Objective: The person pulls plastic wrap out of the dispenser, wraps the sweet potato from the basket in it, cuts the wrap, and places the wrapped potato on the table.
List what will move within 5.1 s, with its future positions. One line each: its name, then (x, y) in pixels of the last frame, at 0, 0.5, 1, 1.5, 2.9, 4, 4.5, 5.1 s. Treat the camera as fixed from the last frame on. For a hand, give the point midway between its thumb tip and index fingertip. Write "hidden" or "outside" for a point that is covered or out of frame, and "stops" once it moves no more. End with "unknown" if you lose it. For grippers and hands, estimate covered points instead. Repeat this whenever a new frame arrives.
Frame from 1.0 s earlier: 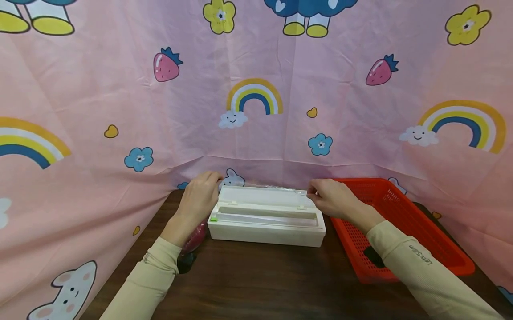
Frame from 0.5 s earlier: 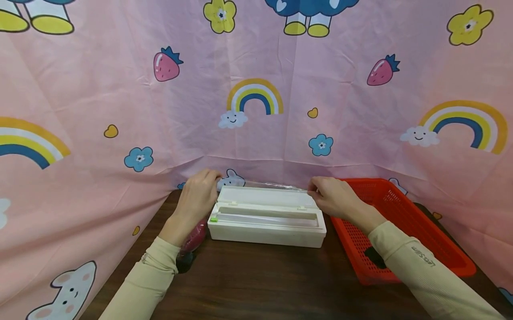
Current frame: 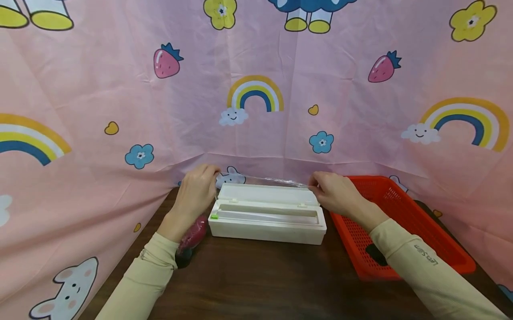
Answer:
clear plastic wrap sheet: (265, 188) (264, 186) (265, 185) (264, 183) (265, 178) (264, 186) (265, 207) (261, 253)
left hand: (211, 173) (209, 170) (209, 167) (207, 162) (205, 153) (201, 167) (198, 201) (195, 286)
right hand: (301, 190) (302, 187) (303, 184) (302, 180) (305, 171) (312, 182) (318, 208) (317, 265)

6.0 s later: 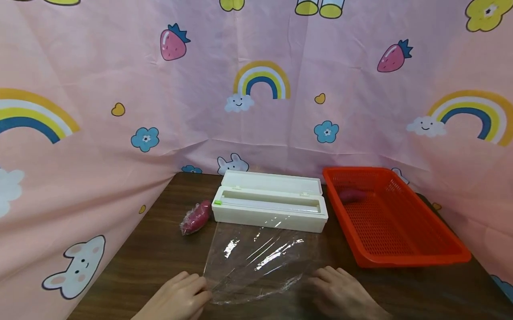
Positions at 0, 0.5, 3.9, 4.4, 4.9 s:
purple sweet potato: (352, 195) (352, 195) (348, 197) (353, 193) (366, 186)
right hand: (303, 293) (287, 286) (334, 199) (339, 195) (350, 189)

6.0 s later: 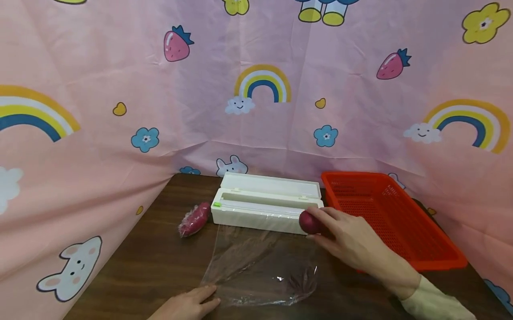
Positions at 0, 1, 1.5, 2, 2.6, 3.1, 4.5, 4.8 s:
purple sweet potato: (314, 222) (260, 271) (261, 279) (264, 280) stops
left hand: (209, 315) (211, 316) (211, 316) (210, 316) (211, 314) (206, 299) (198, 296) (198, 289)
right hand: (299, 225) (251, 274) (255, 279) (262, 276) (295, 300) (295, 296) (293, 293) (293, 289)

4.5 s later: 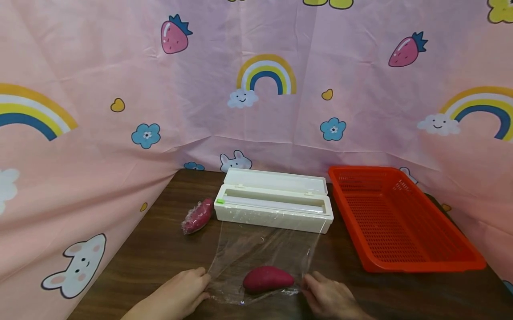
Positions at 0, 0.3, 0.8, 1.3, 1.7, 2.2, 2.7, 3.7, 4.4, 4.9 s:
clear plastic wrap sheet: (265, 259) (264, 254) (265, 252) (267, 247) (268, 241) (269, 241) (270, 240) (271, 237) (270, 233) (269, 232)
purple sweet potato: (269, 279) (269, 279) (269, 279) (265, 273) (266, 271) (268, 272) (268, 269) (268, 266) (264, 263) (260, 256)
left hand: (201, 295) (201, 288) (216, 275) (239, 265) (249, 267) (252, 277) (252, 278) (256, 269) (256, 266) (255, 261)
right hand: (297, 294) (298, 290) (292, 281) (276, 269) (271, 268) (277, 274) (266, 275) (269, 261) (263, 265) (262, 261)

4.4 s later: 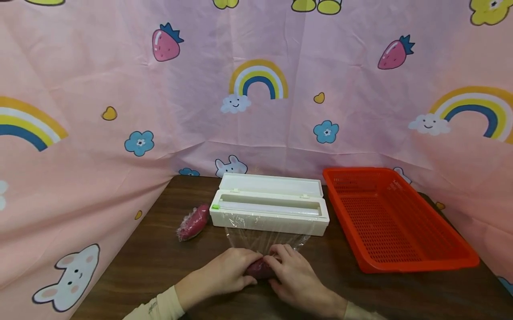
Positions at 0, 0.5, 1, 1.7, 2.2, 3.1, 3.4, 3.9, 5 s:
purple sweet potato: (261, 268) (256, 261) (256, 257) (259, 254) (257, 250) (257, 243) (259, 241) (259, 240) (263, 244)
left hand: (252, 271) (251, 265) (251, 258) (249, 253) (250, 249) (247, 243) (247, 241) (247, 240) (230, 227)
right hand: (260, 270) (258, 265) (258, 257) (260, 252) (258, 249) (259, 245) (260, 243) (261, 243) (310, 224)

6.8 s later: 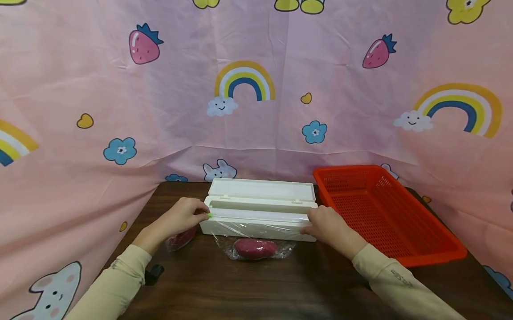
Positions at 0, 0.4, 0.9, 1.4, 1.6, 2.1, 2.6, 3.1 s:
green cutter slider: (209, 215) (217, 215) (221, 216) (225, 216) (225, 216) (228, 215) (229, 216) (232, 216)
left hand: (202, 216) (210, 217) (214, 217) (217, 218) (218, 217) (221, 217) (223, 217) (226, 217)

